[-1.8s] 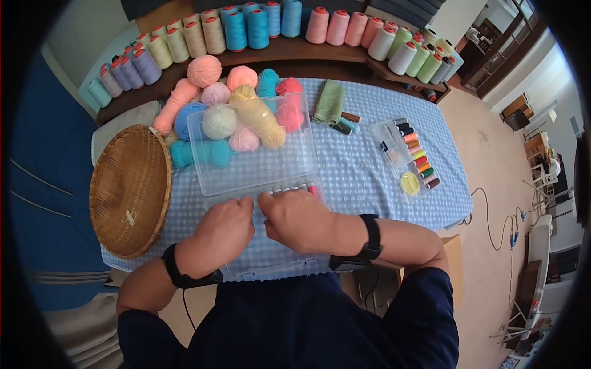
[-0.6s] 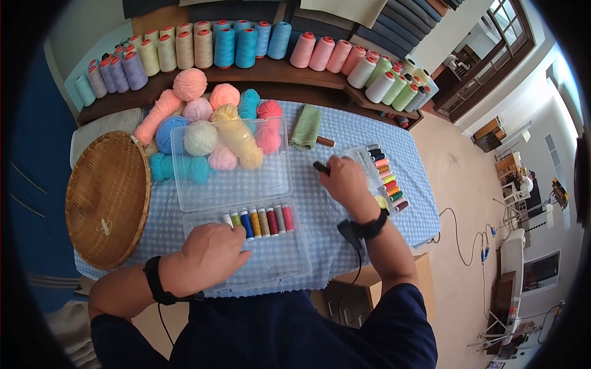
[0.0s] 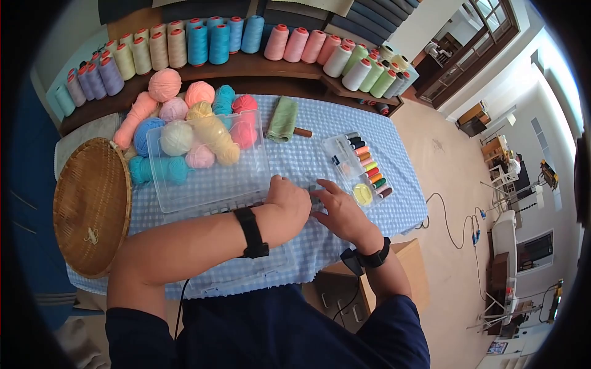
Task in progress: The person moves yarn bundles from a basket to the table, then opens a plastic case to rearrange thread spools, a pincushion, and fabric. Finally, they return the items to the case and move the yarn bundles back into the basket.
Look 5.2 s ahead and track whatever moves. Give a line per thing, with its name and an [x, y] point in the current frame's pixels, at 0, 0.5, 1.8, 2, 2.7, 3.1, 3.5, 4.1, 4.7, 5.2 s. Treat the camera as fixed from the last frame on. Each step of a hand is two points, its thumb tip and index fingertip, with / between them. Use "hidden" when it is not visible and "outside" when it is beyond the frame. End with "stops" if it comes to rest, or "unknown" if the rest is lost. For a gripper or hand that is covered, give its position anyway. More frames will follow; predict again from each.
light blue thread spool: [316, 196] hidden hidden hidden [194, 229] stops
brown thread spool: [303, 133] [303, 133] [303, 133] [303, 133] [299, 133] [272, 171] [234, 196] [186, 230] stops
left hand: [293, 215]/[291, 204] [302, 210]/[301, 202] [198, 271]/[190, 262] [197, 265]/[190, 256] [189, 251]/[187, 250] [190, 255]/[185, 249] [184, 270]/[182, 269] [185, 252]/[186, 240] [188, 249]/[186, 239] [190, 250]/[182, 238]
right hand: [315, 216]/[314, 196] [317, 210]/[314, 194] [215, 252]/[205, 241] [206, 246]/[200, 239] [305, 138]/[304, 135] [272, 178]/[267, 164] [187, 242]/[185, 229] [299, 151]/[304, 152] [264, 146]/[264, 132] [272, 137]/[277, 119]

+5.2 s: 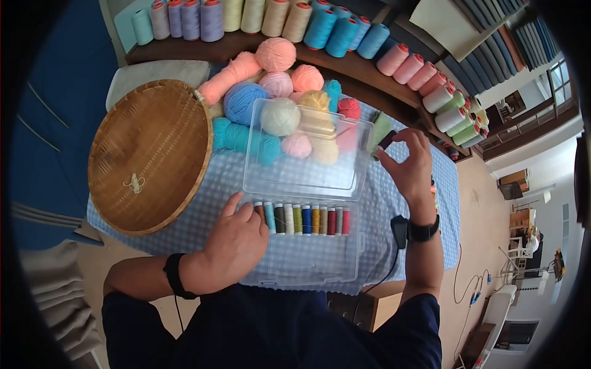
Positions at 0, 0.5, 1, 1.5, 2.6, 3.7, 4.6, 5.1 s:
clear insert tray with spools and sewing tools: [432, 196] [432, 196] [432, 196] [422, 204] [405, 212] [401, 208] stops
folded green cloth: [380, 131] [380, 131] [380, 131] [380, 131] [380, 131] [389, 138] [301, 265] [299, 261]
purple thread spool: [387, 140] [250, 223] [253, 220] stops
left hand: [259, 238]/[255, 223] [257, 267]/[250, 261] [257, 254]/[260, 239] [256, 254]/[255, 242] [244, 234]/[244, 226] [244, 236]/[244, 228] [278, 263]/[296, 243] [267, 256]/[273, 249]
right hand: [379, 156]/[391, 142] [259, 241]/[255, 220] [423, 211]/[426, 216] [427, 238]/[425, 245] [429, 243]/[430, 252] [395, 146]/[398, 152] [326, 260]/[321, 256] [357, 253]/[358, 247]

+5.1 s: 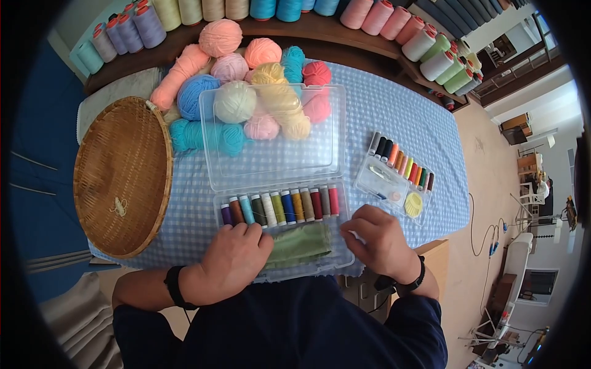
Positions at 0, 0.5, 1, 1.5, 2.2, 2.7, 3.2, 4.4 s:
light blue thread spool: [247, 209] [247, 209] [247, 209] [247, 214] [241, 201] [270, 188] [264, 181] [282, 193]
left hand: [252, 252]/[257, 244] [264, 263]/[270, 253] [259, 272]/[253, 269] [244, 271]/[235, 272] [245, 263]/[240, 261] [264, 225]/[274, 211] [256, 207]/[272, 201] [271, 214]/[279, 221]
right hand: [348, 236]/[347, 229] [433, 195]/[436, 195] [312, 225]/[312, 213] [257, 232]/[245, 200] [263, 228]/[240, 209] [283, 224]/[256, 206] [311, 193]/[299, 133] [295, 206]/[295, 200]

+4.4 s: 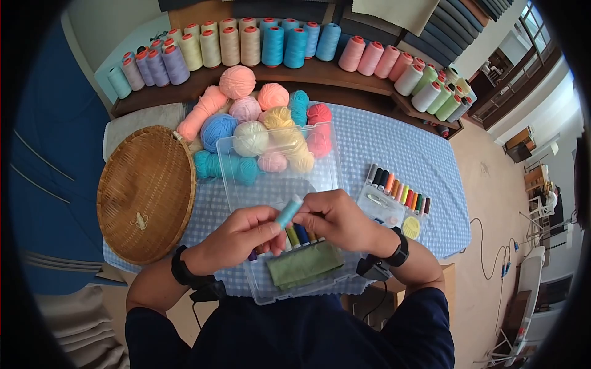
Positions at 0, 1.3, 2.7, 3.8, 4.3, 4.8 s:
clear insert tray with spools and sewing tools: [394, 201] [394, 201] [393, 203] [333, 248] [291, 246] [292, 244]
light blue thread spool: [288, 212] [272, 235] [265, 237] [265, 237] hidden hidden
left hand: [279, 227]/[286, 234] [248, 229]/[247, 229] [265, 275]/[256, 273] [238, 248]/[232, 259] [243, 257]/[235, 266] [242, 253]/[236, 261]
right hand: [299, 222]/[299, 218] [278, 230]/[270, 225] [429, 221]/[432, 228] [394, 236]/[402, 243] [354, 235]/[366, 240] [355, 239]/[367, 243]

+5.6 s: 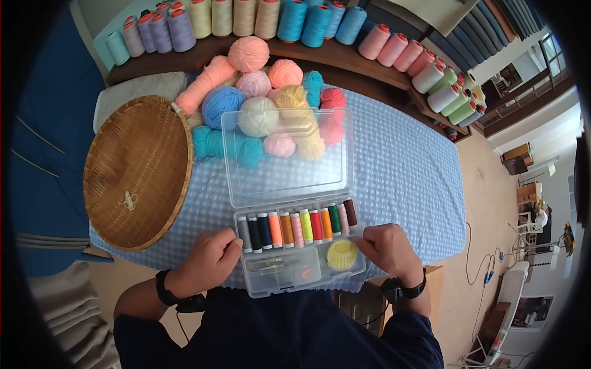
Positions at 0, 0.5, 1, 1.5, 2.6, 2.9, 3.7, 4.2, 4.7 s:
clear plastic sewing case: [294, 203] [303, 189] [298, 225] [297, 222] [305, 204] [306, 206] [317, 210] [396, 207] [382, 122]
clear insert tray with spools and sewing tools: [300, 245] [321, 232] [321, 232] [321, 232] [321, 232] [321, 232] [342, 219] [403, 207] [382, 119]
left hand: [240, 244]/[231, 253] [240, 215]/[234, 209] [222, 219]/[222, 210] [266, 269]/[281, 262] [276, 253]/[272, 251] [276, 254]/[270, 254] [265, 255]/[262, 211] [330, 264]/[351, 225] [190, 216]/[172, 186]
right hand: [359, 238]/[373, 245] [362, 130]/[370, 107] [357, 258]/[356, 249] [343, 268]/[336, 263] [328, 254]/[329, 249] [337, 255]/[340, 250] [346, 249]/[357, 213] [392, 241]/[404, 211] [394, 156]/[400, 131]

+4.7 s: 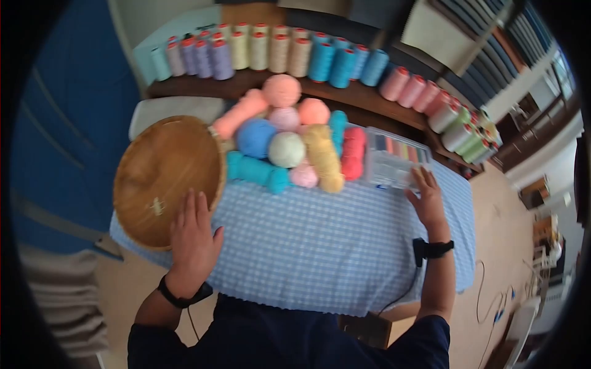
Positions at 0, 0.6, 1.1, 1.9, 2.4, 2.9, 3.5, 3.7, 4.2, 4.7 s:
round woven bamboo basket: [169, 182] [276, 241] [301, 258] [299, 252] stops
large peach yarn ball: [282, 91] [282, 91] [282, 91] [285, 91] [267, 179] [278, 252] stops
white yarn ball: [286, 149] [286, 149] [286, 149] [285, 151] [319, 225] [320, 255] stops
pale pink yarn ball: [284, 120] [284, 120] [284, 120] [284, 120] [284, 120] [284, 120] [283, 118] [296, 130] [303, 293] [304, 288]
blue yarn ball: [256, 137] [256, 137] [256, 137] [256, 137] [256, 137] [256, 137] [263, 139] [263, 140] [294, 161] [309, 217]
left hand: [216, 229]/[204, 200] [222, 305]/[227, 301] [222, 269]/[231, 267] [286, 104]/[289, 77] [267, 197]/[281, 157] [271, 171]/[271, 137] [269, 157]/[269, 121] [267, 157]/[268, 122] [295, 184]/[307, 134] [297, 213]/[301, 195]
right hand: [408, 193]/[414, 169] [406, 191]/[414, 165] [404, 188]/[414, 165] [290, 165]/[283, 133] [327, 239]/[308, 202] [306, 172]/[308, 155] [282, 118]/[277, 105] [302, 150]/[293, 117] [312, 315]/[300, 285] [340, 181]/[351, 173]

